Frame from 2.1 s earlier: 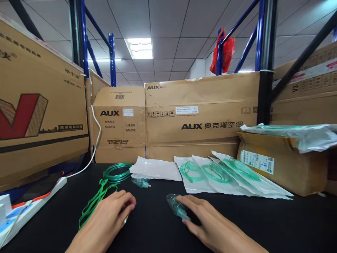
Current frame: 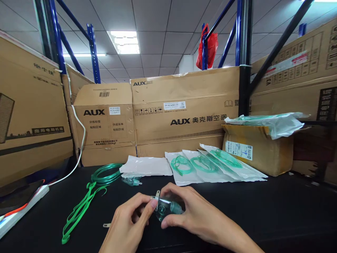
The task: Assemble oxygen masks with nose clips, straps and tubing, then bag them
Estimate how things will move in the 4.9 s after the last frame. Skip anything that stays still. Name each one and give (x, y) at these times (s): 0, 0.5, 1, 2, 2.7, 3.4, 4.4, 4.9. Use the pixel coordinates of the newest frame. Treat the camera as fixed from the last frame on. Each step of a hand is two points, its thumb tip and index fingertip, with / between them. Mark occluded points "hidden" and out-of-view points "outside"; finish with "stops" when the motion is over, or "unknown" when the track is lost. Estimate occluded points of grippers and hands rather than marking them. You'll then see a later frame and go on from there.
clear green oxygen mask: (166, 209) (168, 222) (166, 214) (161, 207) (159, 205) (156, 202) (156, 209) (156, 209)
metal nose clip: (157, 198) (162, 215) (166, 223) (157, 202) (156, 204) (155, 207) (155, 215) (156, 217)
left hand: (157, 200)/(157, 214) (164, 216)/(166, 217) (168, 236)/(169, 225) (155, 204)/(157, 206) (155, 207)/(156, 195) (154, 212)/(157, 201) (155, 219)/(157, 210) (156, 221)/(159, 211)
right hand: (160, 225)/(160, 202) (167, 212)/(171, 214) (169, 214)/(172, 224) (159, 213)/(162, 201) (154, 207)/(156, 205) (155, 211)/(155, 210) (154, 223)/(153, 216) (155, 225)/(154, 218)

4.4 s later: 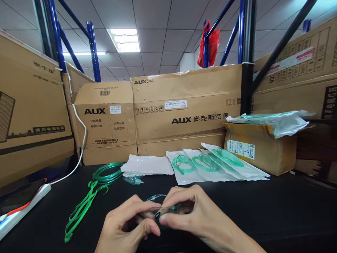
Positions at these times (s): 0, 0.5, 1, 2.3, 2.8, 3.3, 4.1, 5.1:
clear green oxygen mask: (159, 209) (159, 209) (177, 194) (169, 211) (167, 212) (169, 207) (170, 218) (168, 206)
metal nose clip: (157, 214) (158, 216) (179, 202) (170, 222) (169, 225) (168, 217) (171, 234) (166, 214)
left hand: (158, 219)/(160, 210) (158, 220)/(162, 210) (178, 208)/(179, 200) (170, 215)/(167, 222) (167, 212)/(167, 224) (164, 214)/(166, 215) (157, 214)/(167, 227) (160, 217)/(167, 217)
right hand: (157, 222)/(156, 216) (158, 224)/(157, 218) (181, 205)/(180, 202) (170, 229)/(172, 222) (166, 232)/(167, 223) (167, 225)/(170, 220) (165, 249)/(173, 233) (165, 220)/(165, 211)

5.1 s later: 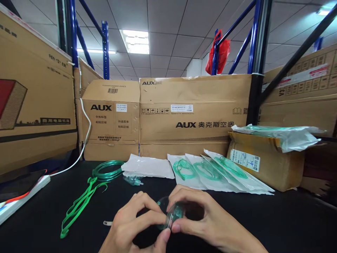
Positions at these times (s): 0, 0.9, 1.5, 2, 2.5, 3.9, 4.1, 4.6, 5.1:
clear green oxygen mask: (171, 212) (166, 194) (173, 214) (173, 214) (187, 214) (193, 201) (193, 201) (198, 207) (190, 204)
metal nose clip: (169, 221) (158, 196) (164, 209) (164, 209) (178, 208) (192, 199) (192, 199) (191, 200) (183, 196)
green elastic strap: (83, 201) (83, 201) (85, 197) (83, 180) (159, 182) (147, 215) (142, 216) (135, 222) (132, 223)
left hand: (161, 223)/(169, 224) (160, 194)/(162, 205) (87, 194)/(85, 195) (84, 166)/(84, 166) (164, 210)/(169, 208) (180, 228)/(182, 211) (180, 221)/(184, 220) (179, 217)/(183, 220) (175, 215)/(179, 218)
right hand: (168, 227)/(168, 217) (168, 208)/(160, 189) (173, 216)/(168, 213) (173, 216)/(169, 212) (188, 215)/(182, 201) (187, 218)/(186, 219) (188, 217)/(187, 217) (196, 205)/(192, 191) (189, 206)/(182, 191)

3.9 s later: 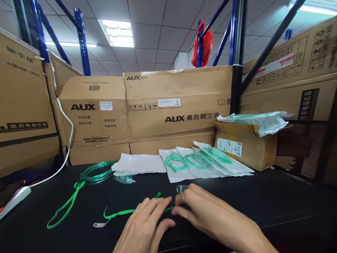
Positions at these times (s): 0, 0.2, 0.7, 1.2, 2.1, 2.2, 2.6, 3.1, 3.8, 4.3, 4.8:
clear green oxygen mask: (182, 191) (182, 191) (188, 195) (179, 193) (174, 196) (173, 196) (172, 195) (165, 198) (160, 197) (163, 199) (164, 199)
metal nose clip: (181, 189) (181, 189) (180, 189) (172, 187) (168, 186) (168, 186) (167, 187) (160, 187) (152, 191) (157, 190) (157, 190)
green elastic strap: (132, 211) (127, 213) (119, 220) (116, 221) (115, 221) (115, 221) (114, 221) (149, 241) (153, 240) (155, 240) (156, 236)
left hand: (170, 217)/(172, 201) (170, 211)/(175, 209) (169, 207)/(173, 209) (165, 207)/(170, 208) (165, 206)/(170, 210) (164, 205)/(169, 209) (164, 205)/(168, 209) (166, 204)/(170, 210) (163, 202)/(163, 225) (165, 206)/(170, 218) (165, 204)/(167, 223)
right hand: (177, 207)/(177, 208) (177, 206)/(177, 206) (185, 194)/(181, 182) (177, 196)/(171, 183) (173, 198)/(167, 184) (172, 199)/(167, 184) (170, 200)/(166, 183) (168, 200)/(160, 180) (163, 200)/(162, 207) (169, 196)/(168, 205) (169, 199)/(169, 202)

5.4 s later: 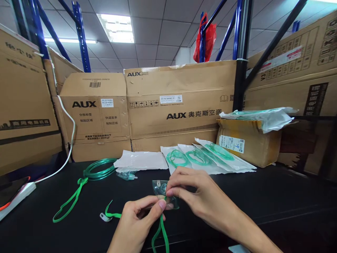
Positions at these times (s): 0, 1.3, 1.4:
clear green oxygen mask: (165, 194) (173, 184) (174, 183)
metal nose clip: (158, 183) (166, 178) (167, 177)
green elastic strap: (162, 229) (148, 197) (150, 196)
left hand: (166, 199)/(171, 210) (118, 196)/(123, 194) (109, 199)/(113, 197)
right hand: (169, 187)/(167, 199) (169, 186)/(165, 176) (170, 185)/(166, 176)

